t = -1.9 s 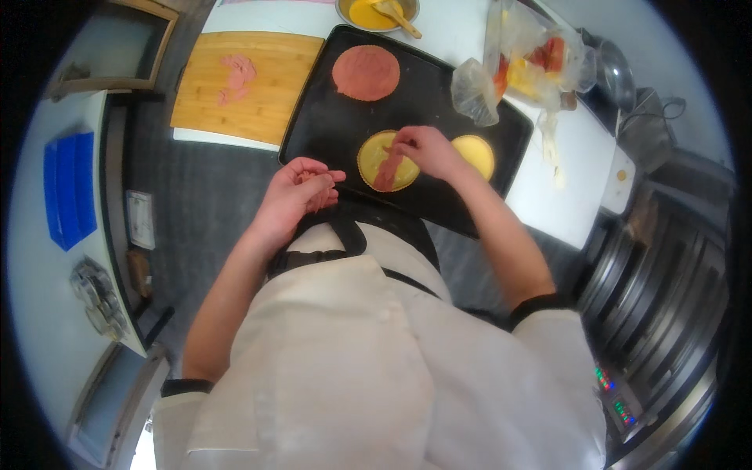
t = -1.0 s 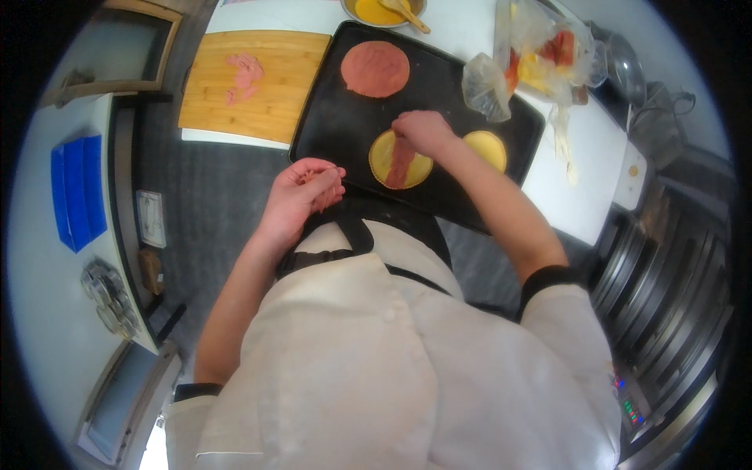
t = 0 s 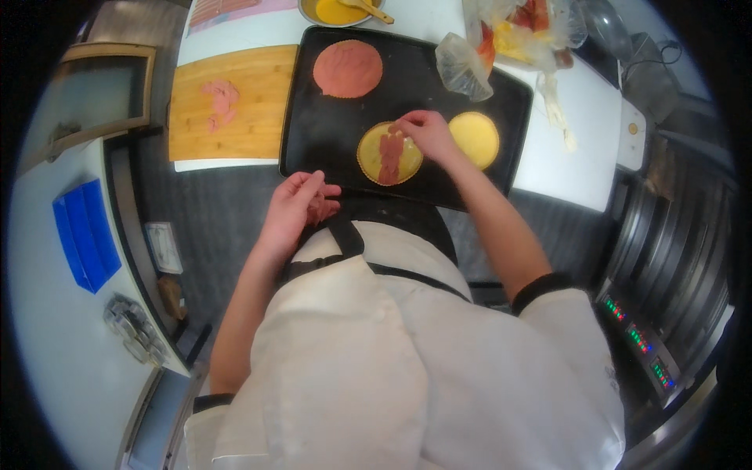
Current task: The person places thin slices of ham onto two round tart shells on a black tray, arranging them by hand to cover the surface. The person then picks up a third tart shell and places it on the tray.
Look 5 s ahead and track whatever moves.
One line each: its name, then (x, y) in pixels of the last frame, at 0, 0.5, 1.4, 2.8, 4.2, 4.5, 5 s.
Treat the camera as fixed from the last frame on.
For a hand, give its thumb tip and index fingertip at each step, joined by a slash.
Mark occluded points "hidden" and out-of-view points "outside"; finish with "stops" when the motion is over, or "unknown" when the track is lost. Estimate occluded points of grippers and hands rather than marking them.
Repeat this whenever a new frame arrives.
left hand: (319, 174)/(324, 182) (311, 172)/(317, 182) (304, 168)/(316, 183) stops
right hand: (397, 126)/(399, 126) (394, 124)/(395, 121) (390, 118)/(393, 118) (396, 128)/(395, 122) (393, 126)/(399, 120) (458, 109)/(469, 110) (514, 213)/(524, 184)

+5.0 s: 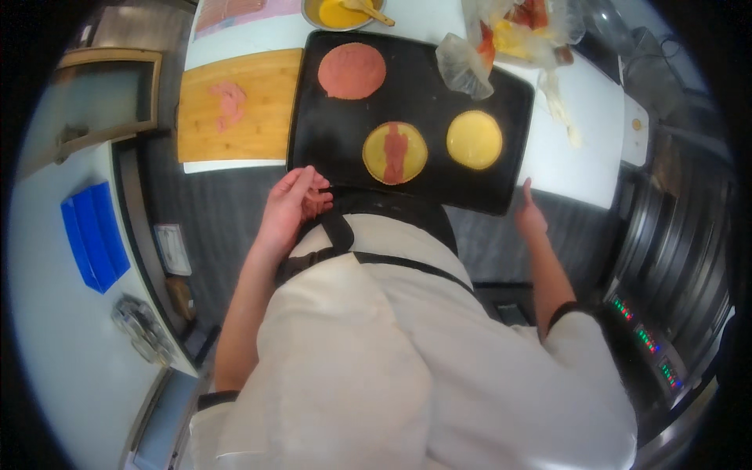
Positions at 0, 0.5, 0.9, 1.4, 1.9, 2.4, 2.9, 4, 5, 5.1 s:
bunch of ham slices: (313, 203) (323, 192) (333, 191) (329, 186) (324, 192) (324, 196) (334, 197) (333, 205) stops
thin ham slice: hidden hidden (345, 165) (405, 144) (407, 174) (407, 169) hidden (403, 171) stops
small ham piece: hidden hidden hidden hidden hidden hidden (352, 174) (417, 171) stops
left hand: (307, 169)/(319, 178) (312, 159)/(333, 162) (317, 158)/(348, 159) (309, 156)/(337, 152) (314, 163)/(328, 160) (318, 168)/(330, 166) (338, 175)/(349, 171) (344, 182)/(347, 178) stops
right hand: (520, 212)/(529, 183) (410, 148)/(404, 138) (357, 155)/(357, 147) (417, 142)/(416, 140) (413, 170)/(416, 166) (411, 163)/(417, 158) (356, 169)/(352, 167) (420, 164)/(421, 162) stops

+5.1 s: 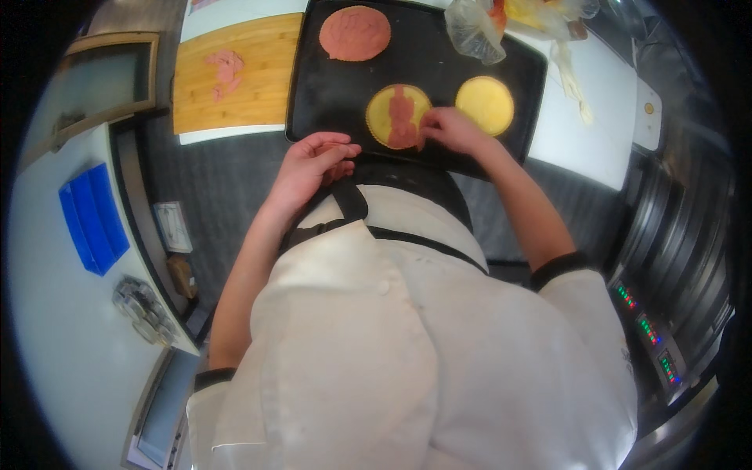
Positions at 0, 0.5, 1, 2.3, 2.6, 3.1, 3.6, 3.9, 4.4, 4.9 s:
bunch of ham slices: (333, 170) (333, 170) (334, 171) (344, 159) (341, 159) stops
small ham piece: hidden hidden hidden (365, 134) (388, 126) (427, 127) stops
right hand: (424, 132)/(425, 130) (425, 126)/(425, 122) (423, 122)/(425, 114) (378, 134)/(378, 130) (403, 126)/(399, 124) (433, 129)/(431, 124) (433, 120)/(433, 117) (433, 118)/(432, 114) (433, 120)/(435, 113) (430, 101)/(436, 98)

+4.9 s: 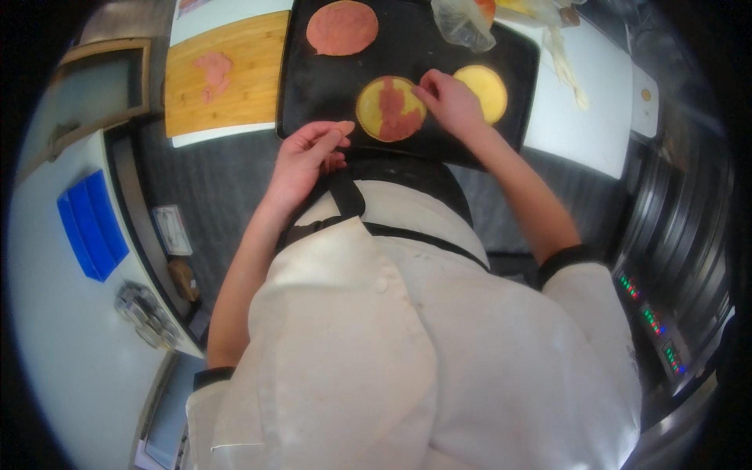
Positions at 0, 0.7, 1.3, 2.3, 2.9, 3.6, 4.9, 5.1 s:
small ham piece: (345, 127) (406, 111) stops
small ham piece: hidden (343, 125) (341, 127) (339, 130) (351, 132) (407, 96) stops
left hand: (335, 133)/(346, 126) (335, 128)/(341, 127) (332, 130)/(340, 129) (329, 133)/(338, 132) (339, 136)/(344, 136) (325, 127)/(333, 136) stops
right hand: (420, 92)/(426, 89) (407, 107)/(405, 106) (410, 113)/(412, 112) (422, 100)/(428, 97) (363, 134)/(358, 133) (414, 92)/(417, 89) (386, 112)/(381, 114) (420, 104)/(420, 102)

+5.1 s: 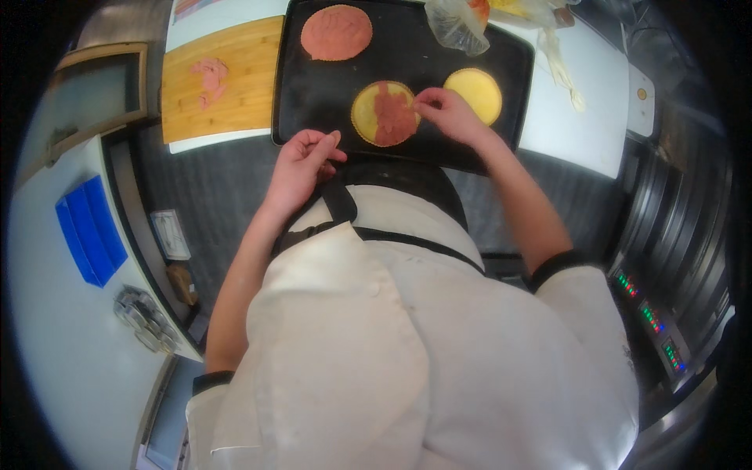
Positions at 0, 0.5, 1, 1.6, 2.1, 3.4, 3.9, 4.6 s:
bunch of ham slices: (322, 170) (320, 173) (322, 171) (324, 169) (330, 166) (315, 159) (316, 155) (325, 153)
left hand: (334, 137)/(334, 144) (332, 140)/(335, 145) (335, 139)/(338, 143) (335, 139)/(339, 140) (347, 146)/(349, 147) (309, 133)/(331, 134) (308, 134)/(330, 126) (311, 134)/(330, 120)
right hand: (416, 108)/(416, 106) (424, 110)/(425, 104) (423, 112)/(423, 107) (429, 101)/(438, 101) (363, 135)/(357, 135) (328, 159)/(323, 148) (327, 153)/(329, 145) (352, 129)/(353, 126)

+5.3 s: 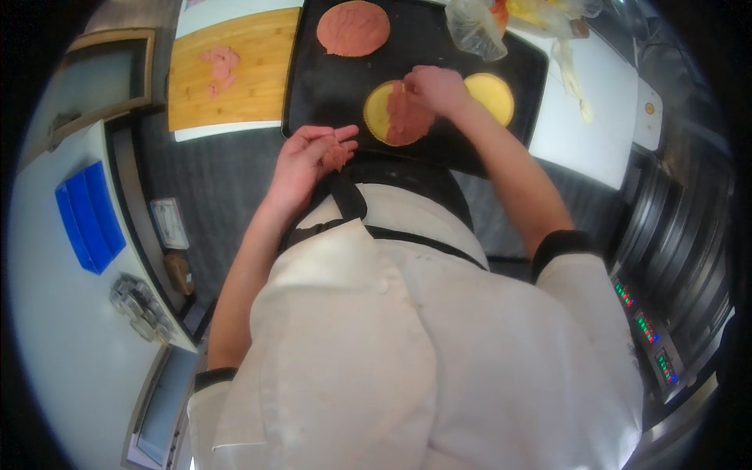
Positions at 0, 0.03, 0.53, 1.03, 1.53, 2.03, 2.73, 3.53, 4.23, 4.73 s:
left hand: (329, 133)/(338, 128) (329, 134)/(338, 130) (331, 135)/(333, 136) (338, 138)/(344, 136) (339, 142)/(345, 139) (335, 141)/(340, 138) (340, 139)/(345, 139) (343, 144)/(347, 139) (332, 141)/(343, 134) (334, 142)/(342, 135)
right hand: (414, 92)/(415, 89) (413, 89)/(414, 86) (412, 79)/(417, 77) (363, 129)/(366, 126) (410, 79)/(418, 79) (411, 91)/(414, 87) (354, 144)/(353, 140) (421, 91)/(424, 94) (420, 96)/(425, 101) (420, 96)/(428, 103)

